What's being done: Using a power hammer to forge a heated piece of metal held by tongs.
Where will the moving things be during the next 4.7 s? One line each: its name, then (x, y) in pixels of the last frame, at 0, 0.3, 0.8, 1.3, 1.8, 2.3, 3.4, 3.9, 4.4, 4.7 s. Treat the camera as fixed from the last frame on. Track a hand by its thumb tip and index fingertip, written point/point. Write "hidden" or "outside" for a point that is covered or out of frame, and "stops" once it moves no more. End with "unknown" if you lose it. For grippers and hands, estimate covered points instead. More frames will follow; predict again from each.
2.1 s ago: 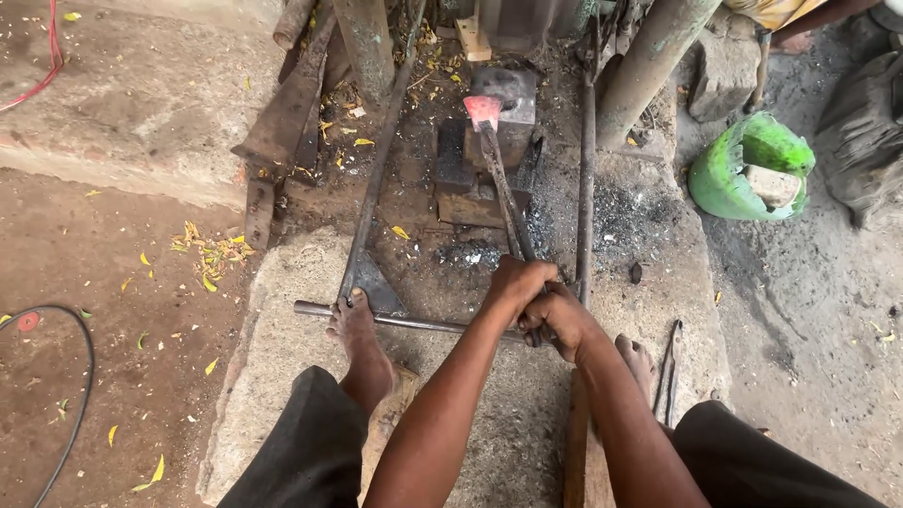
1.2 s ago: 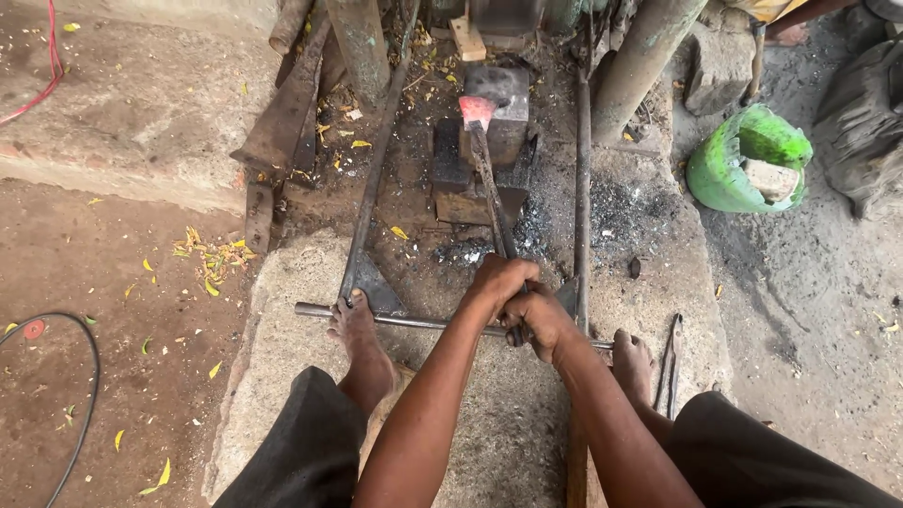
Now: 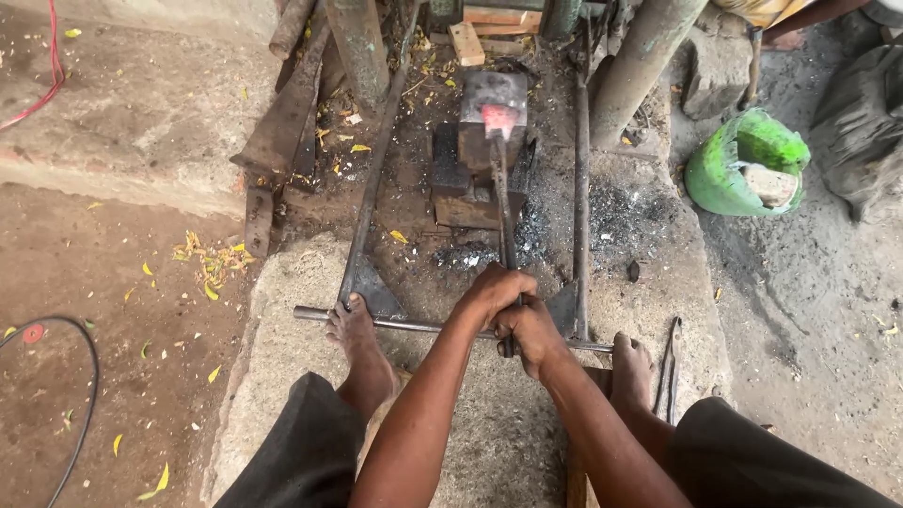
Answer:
long iron tongs: (505, 233) (508, 232) (511, 226) (516, 224) (504, 223) (497, 223) (447, 194) (470, 219) (497, 249) (516, 270)
flat heated metal piece: (498, 119) (500, 115) (497, 109) (510, 108) (482, 108) (467, 111) (380, 123) (414, 133) (456, 144) (486, 152)
left hand: (526, 294)/(523, 298) (530, 290)/(528, 294) (538, 277)/(533, 283) (539, 278)/(538, 283) (536, 274)/(533, 280) (530, 269)/(526, 277) (491, 228)/(489, 233) (330, 331)/(323, 322) (415, 312)/(409, 300) (537, 300)/(531, 311)
right hand: (497, 322)/(496, 305) (502, 323)/(501, 306) (512, 316)/(508, 301) (507, 309)/(505, 295) (509, 310)/(503, 298) (508, 309)/(502, 295) (492, 284)/(484, 253) unknown

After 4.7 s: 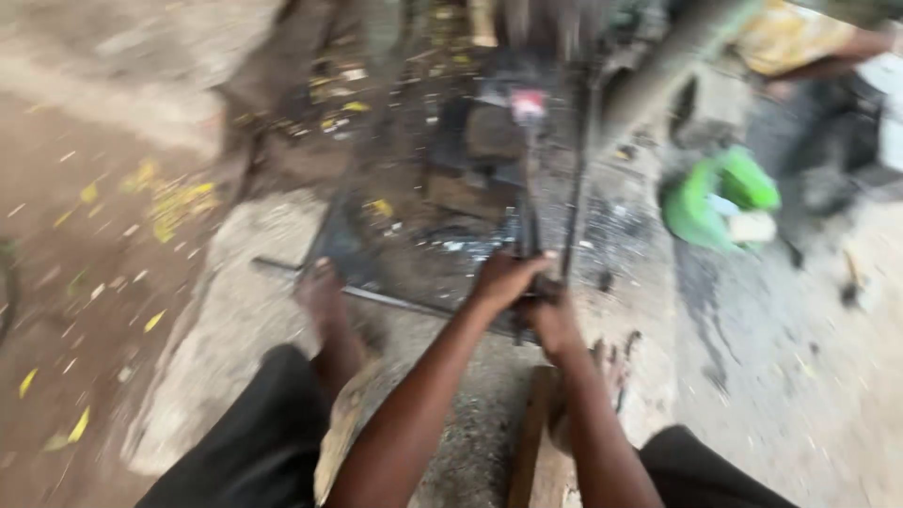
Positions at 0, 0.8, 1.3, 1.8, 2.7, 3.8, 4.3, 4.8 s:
long iron tongs: (529, 226) (537, 229) (546, 234) (542, 231) (540, 231) (545, 227) (546, 238) (547, 246)
flat heated metal piece: (528, 104) (546, 108) (553, 114) (542, 103) (542, 107) (548, 105) (549, 113) (551, 121)
left hand: (545, 256)/(532, 269) (557, 252)/(534, 267) (565, 260)/(543, 270) (567, 262)/(542, 285) (568, 280)/(556, 280) (566, 278)/(554, 277) (567, 293)/(560, 294) (567, 300)/(554, 301)
right hand: (523, 301)/(515, 292) (533, 308)/(529, 300) (540, 308)/(534, 304) (543, 305)/(539, 305) (534, 312)/(531, 290) (537, 308)/(531, 294) (541, 323)/(536, 309) (541, 331)/(538, 316)

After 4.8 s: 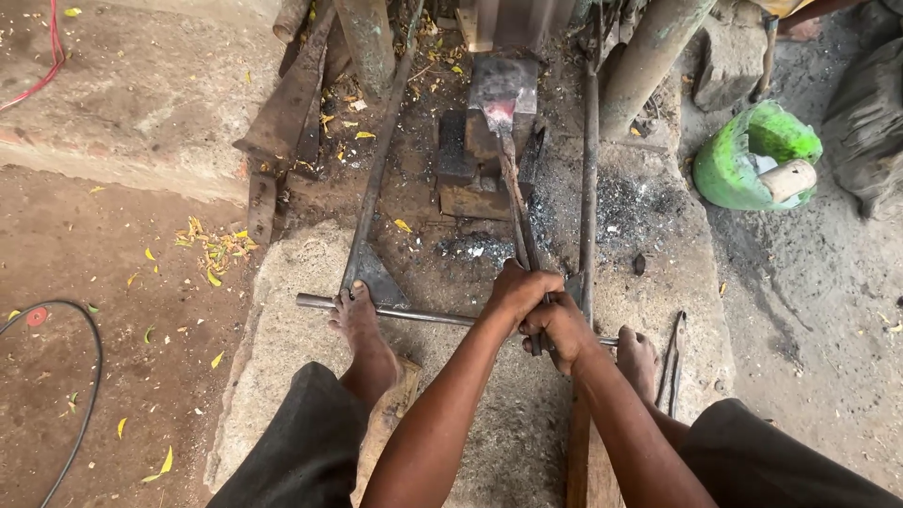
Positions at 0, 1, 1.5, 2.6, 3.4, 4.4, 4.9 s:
long iron tongs: (522, 237) (535, 210) (542, 213) (552, 217) (544, 220) (511, 219) (506, 212)
flat heated metal piece: (498, 113) (526, 89) (529, 92) (532, 95) (509, 105) (467, 102) (462, 94)
left hand: (553, 288)/(544, 291) (562, 257)/(560, 261) (571, 260)/(568, 264) (585, 265)/(583, 272) (583, 266)/(580, 273) (552, 261)/(546, 273) (543, 255)/(538, 266)
right hand: (526, 325)/(525, 310) (532, 286)/(528, 272) (539, 291)/(535, 278) (556, 299)/(553, 294) (559, 306)/(556, 296) (531, 301)/(527, 281) (521, 294)/(520, 271)

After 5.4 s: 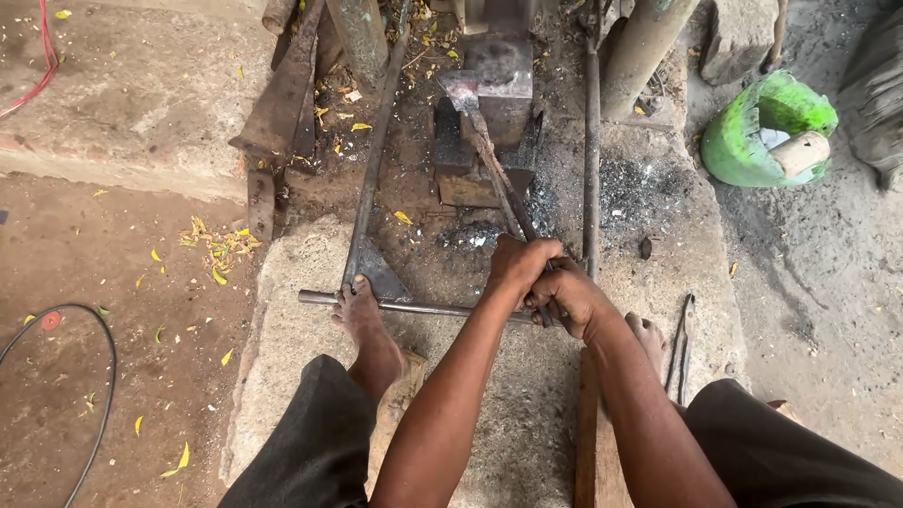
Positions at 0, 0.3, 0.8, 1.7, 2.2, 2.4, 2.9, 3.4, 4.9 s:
long iron tongs: (511, 210) (512, 212) (525, 219) (543, 213) (549, 215) (551, 214) (552, 211) (531, 199) (517, 204)
flat heated metal piece: (460, 89) (462, 91) (484, 98) (513, 90) (530, 89) (534, 85) (537, 81) (507, 74) (482, 81)
left hand: (552, 252)/(547, 264) (553, 256)/(549, 267) (561, 264)/(557, 273) (578, 261)/(577, 266) (582, 259)/(581, 265) (582, 259)/(581, 264) (581, 256)/(579, 264) (567, 242)/(564, 247) (549, 240)/(544, 248)
right hand: (531, 294)/(528, 271) (533, 298)/(529, 280) (536, 301)/(532, 287) (549, 299)/(547, 287) (549, 294)/(546, 283) (550, 295)/(547, 284) (547, 290)/(547, 282) (536, 279)/(532, 262) (523, 279)/(519, 269)

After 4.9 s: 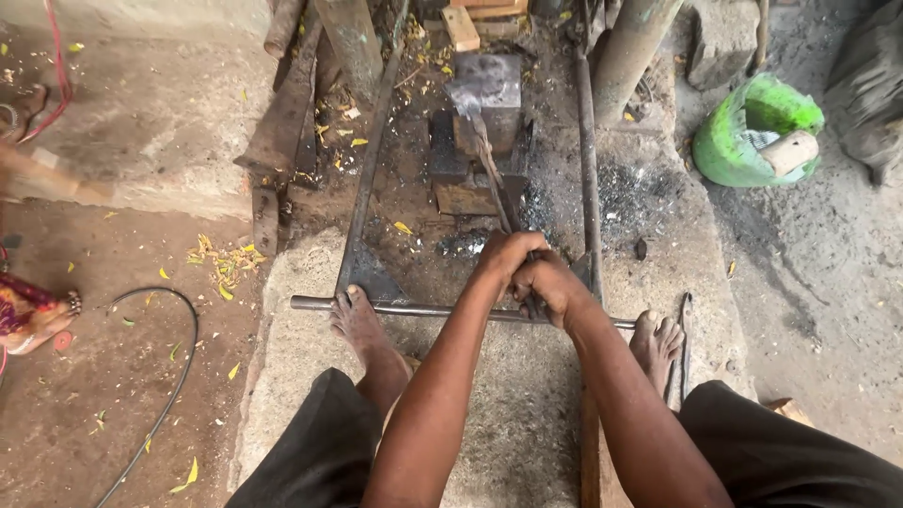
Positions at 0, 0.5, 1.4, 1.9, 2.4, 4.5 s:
long iron tongs: (505, 212) (531, 218) (619, 222) (657, 241) (613, 288) (533, 277)
flat heated metal piece: (466, 97) (507, 98) (609, 167) (602, 158) stops
left hand: (538, 245)/(534, 254) (550, 242)/(535, 255) (356, 371)/(345, 356) (379, 356)/(380, 334) (416, 334)/(421, 308) unknown
right hand: (513, 283)/(509, 274) (532, 290)/(528, 271) (616, 253)/(605, 246) (685, 262)/(686, 266) (676, 302)/(661, 260) (543, 279)/(513, 261)

